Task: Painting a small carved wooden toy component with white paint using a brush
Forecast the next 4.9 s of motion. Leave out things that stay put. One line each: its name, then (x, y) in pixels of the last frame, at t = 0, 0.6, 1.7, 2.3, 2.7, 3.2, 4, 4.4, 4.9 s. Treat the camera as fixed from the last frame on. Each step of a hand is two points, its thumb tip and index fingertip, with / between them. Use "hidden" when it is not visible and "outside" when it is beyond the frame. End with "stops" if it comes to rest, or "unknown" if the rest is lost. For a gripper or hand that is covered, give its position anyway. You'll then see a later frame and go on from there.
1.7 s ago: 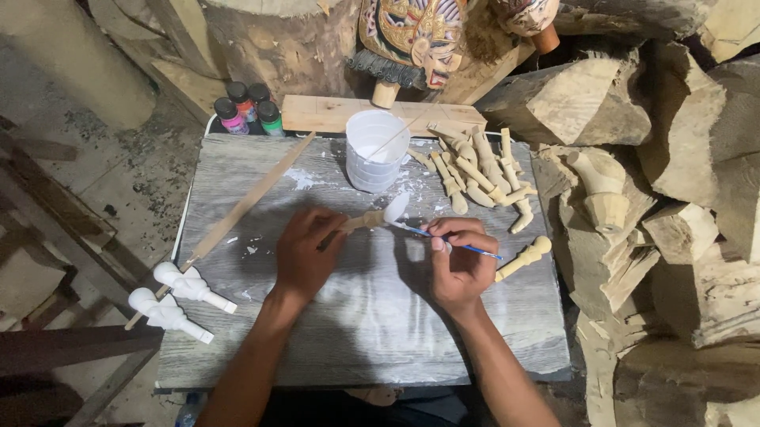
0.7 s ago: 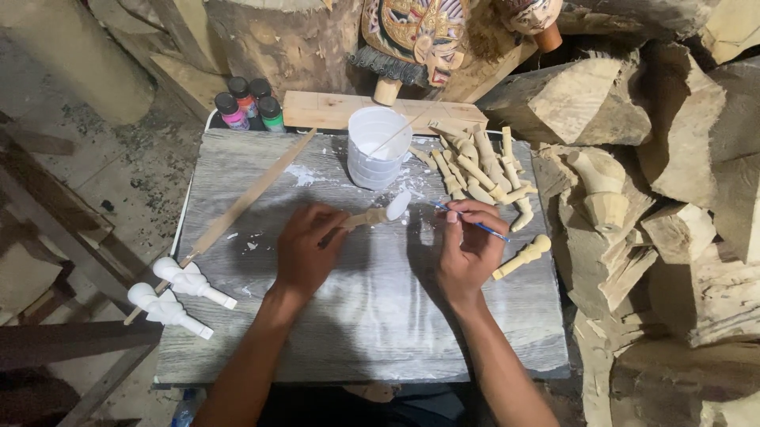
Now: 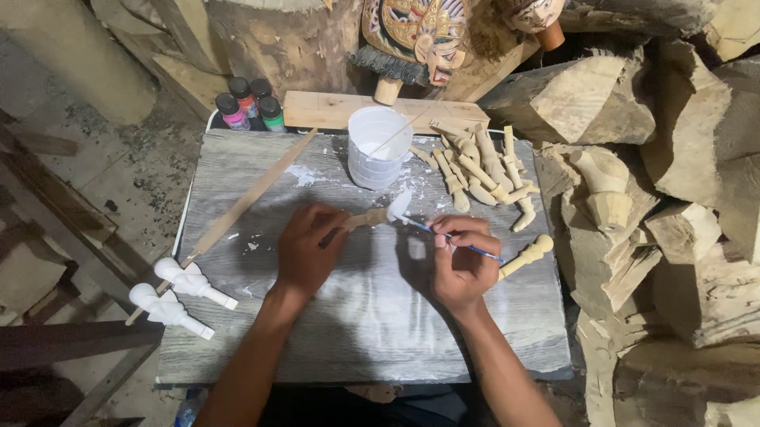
thin blue paintbrush: (449, 238) (455, 228) (446, 242) (458, 221) (459, 223) (448, 241) (461, 219) (457, 223) (456, 235)
right hand: (440, 234)/(454, 244) (446, 223)/(459, 235) (436, 237)/(450, 246) (450, 215)/(460, 225) (452, 215)/(462, 223) (439, 239)/(452, 248) (458, 211)/(465, 222) (452, 217)/(463, 229) (448, 228)/(462, 239)

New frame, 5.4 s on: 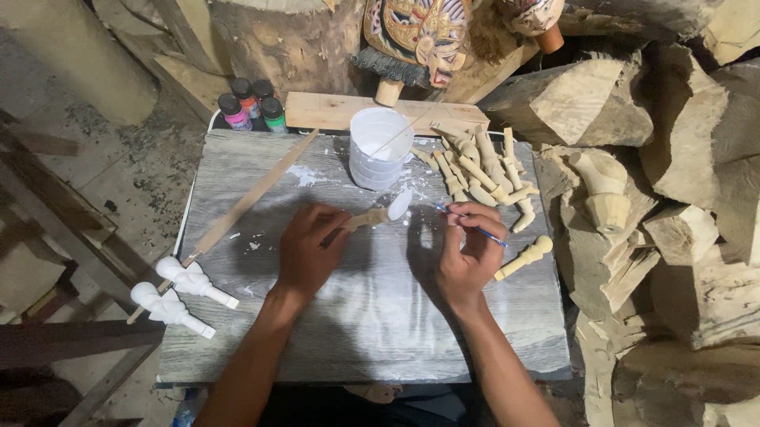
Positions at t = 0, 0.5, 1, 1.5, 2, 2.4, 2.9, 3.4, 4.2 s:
thin blue paintbrush: (462, 221) (455, 238) (462, 222) (456, 226) (455, 236) (464, 221) (457, 227) (453, 233) (463, 221)
right hand: (458, 214)/(465, 224) (446, 232)/(459, 242) (455, 215)/(464, 226) (449, 221)/(460, 231) (448, 230)/(461, 240) (455, 215)/(466, 225) (449, 221)/(461, 232) (446, 229)/(459, 239) (454, 214)/(464, 224)

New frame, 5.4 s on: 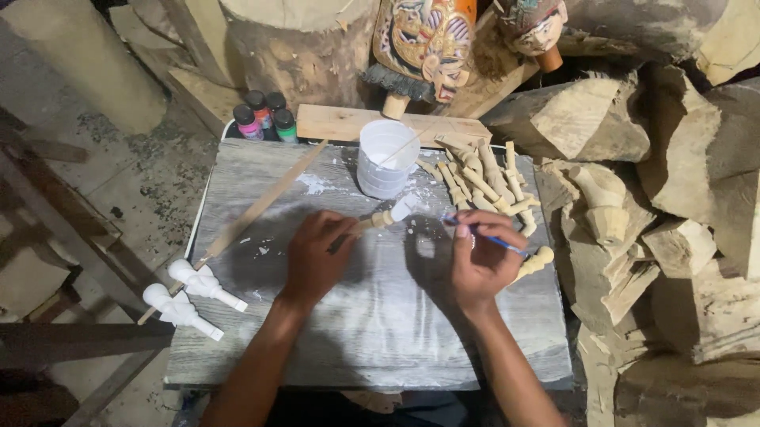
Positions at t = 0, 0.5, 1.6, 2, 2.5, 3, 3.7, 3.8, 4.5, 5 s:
thin blue paintbrush: (473, 231) (430, 147) (380, 138) (378, 138) (386, 127) (420, 134) (447, 154) (445, 155) (450, 160) (448, 161)
right hand: (461, 221)/(480, 231) (422, 143)/(423, 143) (381, 150)/(379, 146) (382, 153)/(377, 149) (383, 137)/(381, 133) (425, 132)/(427, 122) (458, 153)/(466, 148) (458, 155)/(468, 151) (476, 165)/(468, 159) (462, 167)/(466, 160)

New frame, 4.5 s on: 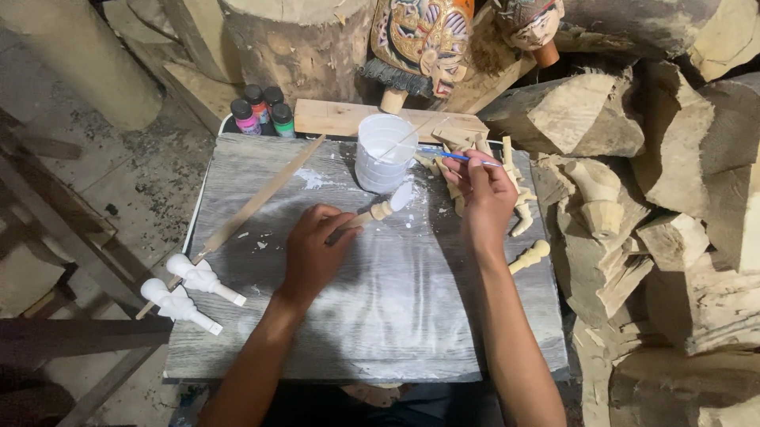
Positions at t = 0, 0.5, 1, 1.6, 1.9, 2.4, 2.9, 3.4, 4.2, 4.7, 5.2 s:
thin blue paintbrush: (451, 155) (449, 157) (450, 157) (448, 158) (456, 159) (454, 184) (451, 201) (453, 203) (452, 205) (454, 209) (453, 211)
left hand: (360, 228)/(354, 217) (359, 226)/(355, 216) (354, 223)/(352, 214) (352, 220)/(354, 211) (353, 221)/(357, 211) (347, 218)/(354, 206) stops
right hand: (478, 161)/(469, 155) (464, 162)/(467, 156) (464, 163)/(466, 157) (463, 163)/(467, 158) (472, 163)/(475, 159) (475, 186)/(479, 182) (460, 199)/(476, 181) (459, 201)/(480, 183) (454, 204)/(476, 192) (455, 207)/(476, 197) (454, 209)/(473, 203)

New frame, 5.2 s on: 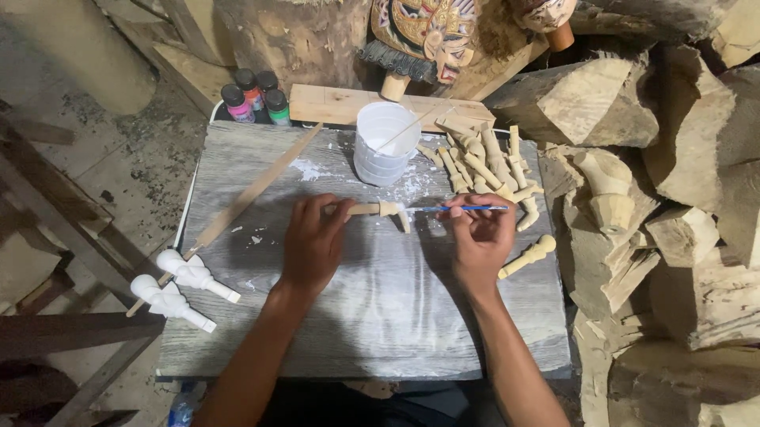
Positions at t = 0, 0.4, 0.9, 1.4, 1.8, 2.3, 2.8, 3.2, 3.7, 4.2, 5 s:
thin blue paintbrush: (456, 209) (452, 214) (456, 218) (458, 214) (461, 218) (461, 224) (459, 220) (455, 218) (457, 225) (458, 228) (456, 221)
right hand: (457, 207)/(478, 200) (451, 212)/(470, 211) (454, 213)/(472, 212) (463, 210)/(479, 211) (462, 212)/(478, 212) (462, 217)/(476, 214) (456, 215)/(471, 214) (456, 216)/(472, 210) (455, 221)/(468, 212) stops

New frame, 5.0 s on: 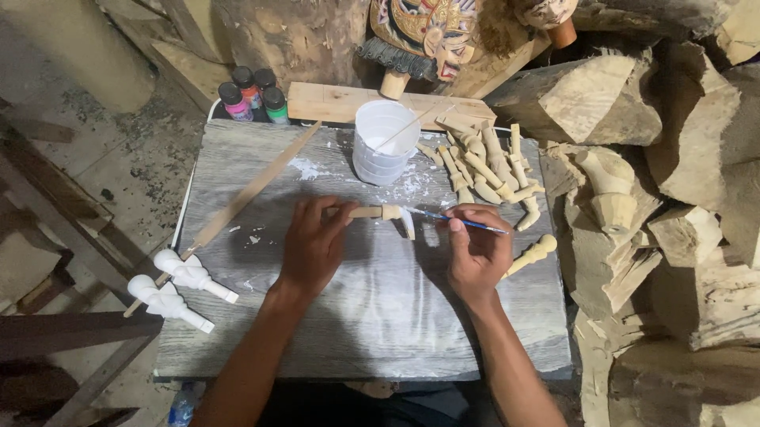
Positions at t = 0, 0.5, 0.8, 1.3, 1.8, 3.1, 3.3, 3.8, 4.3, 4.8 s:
thin blue paintbrush: (456, 221) (457, 227) (458, 232) (461, 231) (460, 224) (452, 235) (455, 237) (460, 233) (458, 229) (458, 237)
right hand: (454, 219)/(468, 216) (452, 222)/(466, 220) (451, 226)/(462, 223) (458, 225)/(470, 220) (457, 221)/(471, 220) (450, 231)/(458, 230) (453, 232)/(461, 231) stops

